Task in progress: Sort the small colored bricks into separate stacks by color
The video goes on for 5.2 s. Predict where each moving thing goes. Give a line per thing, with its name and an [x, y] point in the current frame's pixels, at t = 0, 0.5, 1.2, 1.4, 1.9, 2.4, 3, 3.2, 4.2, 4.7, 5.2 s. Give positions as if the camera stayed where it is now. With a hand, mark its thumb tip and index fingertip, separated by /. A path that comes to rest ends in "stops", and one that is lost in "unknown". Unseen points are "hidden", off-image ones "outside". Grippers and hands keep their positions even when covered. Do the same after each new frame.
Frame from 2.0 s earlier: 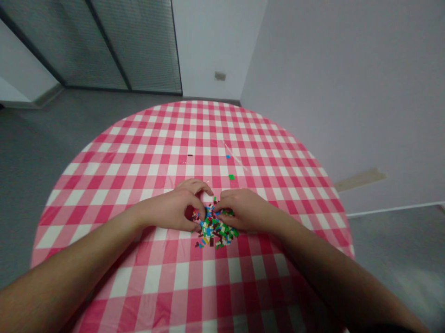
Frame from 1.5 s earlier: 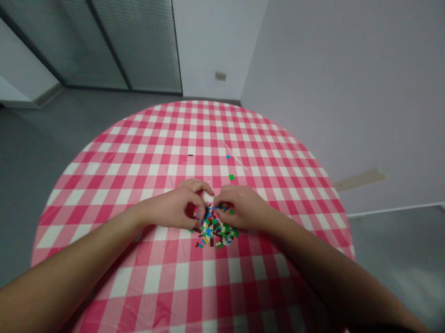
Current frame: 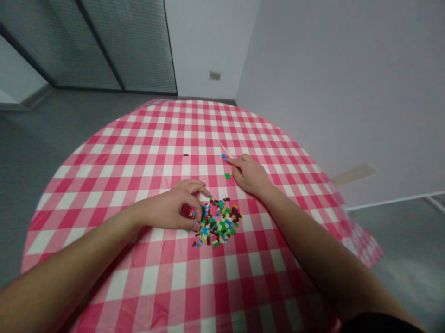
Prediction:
left hand: [199, 230]/[196, 225] [199, 221]/[201, 219] [202, 192]/[199, 198] [202, 193]/[200, 199] [203, 194]/[200, 199] [203, 193]/[199, 200] [203, 193]/[199, 199] [203, 193]/[199, 199] [202, 193]/[199, 199] [202, 193]/[198, 200] [202, 196]/[202, 202]

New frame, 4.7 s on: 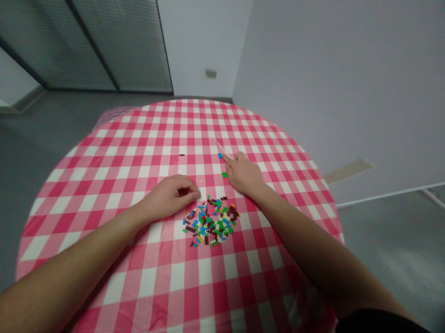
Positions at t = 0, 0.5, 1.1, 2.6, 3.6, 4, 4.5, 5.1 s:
small blue brick: hidden hidden [217, 199] [222, 161] stops
dark brown brick: hidden hidden hidden hidden hidden [225, 198] [223, 198] [207, 191]
left hand: [199, 193]/[196, 199] [199, 196]/[200, 201] [199, 200]/[204, 205] [199, 200]/[202, 204] [199, 198]/[202, 204] [199, 198]/[202, 204] [198, 199]/[202, 205] [202, 194]/[207, 194]
right hand: [227, 165]/[223, 154] [229, 164]/[225, 155] [221, 202]/[217, 205] [228, 166]/[223, 159] [227, 167]/[222, 160] [226, 167]/[220, 161] [223, 198]/[222, 200] [210, 194]/[207, 194]

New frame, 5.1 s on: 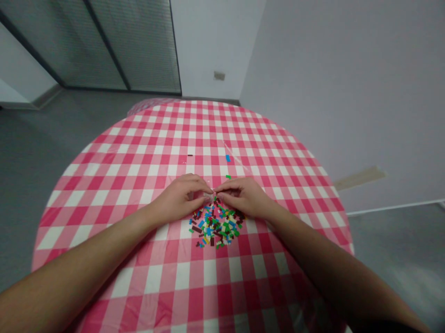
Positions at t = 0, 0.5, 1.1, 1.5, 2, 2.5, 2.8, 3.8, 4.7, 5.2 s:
dark brown brick: [214, 192] [214, 197] [212, 191] [210, 190] [208, 187] [204, 185] [203, 183] [194, 168] [190, 159] [190, 159]
left hand: [209, 195]/[214, 195] [213, 197]/[216, 200] [209, 192]/[214, 192] [208, 190]/[210, 193] [205, 187]/[208, 189] [203, 185]/[204, 186] [201, 182]/[203, 183] [192, 175]/[194, 175] [193, 174]/[194, 163] [193, 174]/[193, 164]
right hand: [217, 196]/[214, 196] [215, 201]/[220, 193] [240, 169]/[235, 165] [231, 176]/[227, 175] [232, 178]/[226, 177] [231, 179]/[227, 178] [231, 178]/[227, 173] [232, 176]/[228, 163] stops

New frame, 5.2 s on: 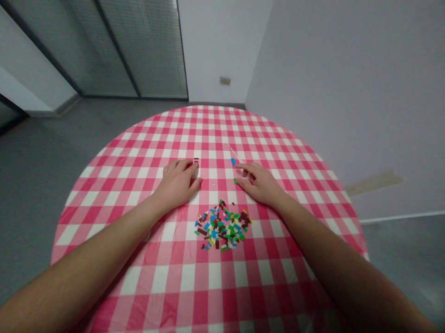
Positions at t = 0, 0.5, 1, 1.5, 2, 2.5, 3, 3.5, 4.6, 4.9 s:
tiny dark brown brick: [234, 203] [234, 203] [234, 203] [234, 203] [233, 202] [229, 199] [231, 197] [227, 194] [219, 191] [219, 191]
left hand: [199, 177]/[199, 167] [199, 177]/[199, 164] [199, 177]/[197, 164] [199, 176]/[196, 163] [199, 178]/[197, 179] [200, 179]/[202, 179] [201, 179]/[202, 179] [201, 179]/[203, 178] [204, 183]/[208, 182] [212, 194]/[219, 192]
right hand: [237, 179]/[233, 167] [237, 180]/[233, 167] [237, 180]/[233, 166] [237, 180]/[233, 167] [234, 202]/[232, 206] [230, 197]/[228, 202] [233, 196]/[231, 199] [229, 194]/[228, 197] [221, 195]/[223, 196] [228, 190]/[223, 189]

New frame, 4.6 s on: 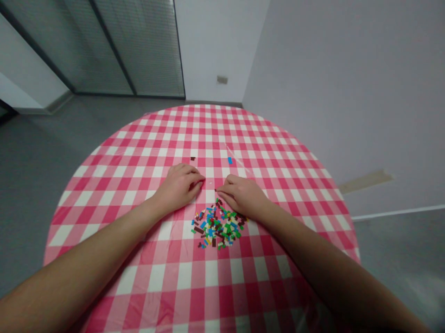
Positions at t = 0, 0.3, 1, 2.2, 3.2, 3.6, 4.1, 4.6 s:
tiny dark brown brick: [216, 190] [216, 190] [200, 171] [194, 162] [192, 160] stops
left hand: [201, 182]/[205, 181] [209, 193]/[217, 191] [198, 175]/[201, 172] [196, 175]/[197, 171] [196, 175]/[196, 166] stops
right hand: [218, 194]/[220, 195] [225, 188]/[220, 188] [229, 183]/[224, 181] [243, 171]/[237, 168] stops

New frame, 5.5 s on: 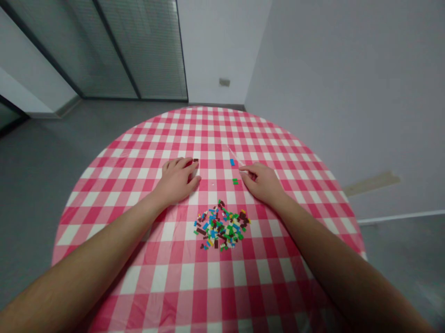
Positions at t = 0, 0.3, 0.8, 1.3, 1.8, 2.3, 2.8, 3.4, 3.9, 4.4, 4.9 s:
right hand: [244, 173]/[238, 170] [244, 173]/[238, 170] [243, 173]/[238, 170] [243, 174]/[238, 170] [243, 173]/[238, 170] [257, 171]/[252, 165] [234, 167]/[228, 167] [205, 163]/[199, 162] [204, 161]/[200, 161] [241, 157]/[238, 156] [233, 164]/[230, 161]

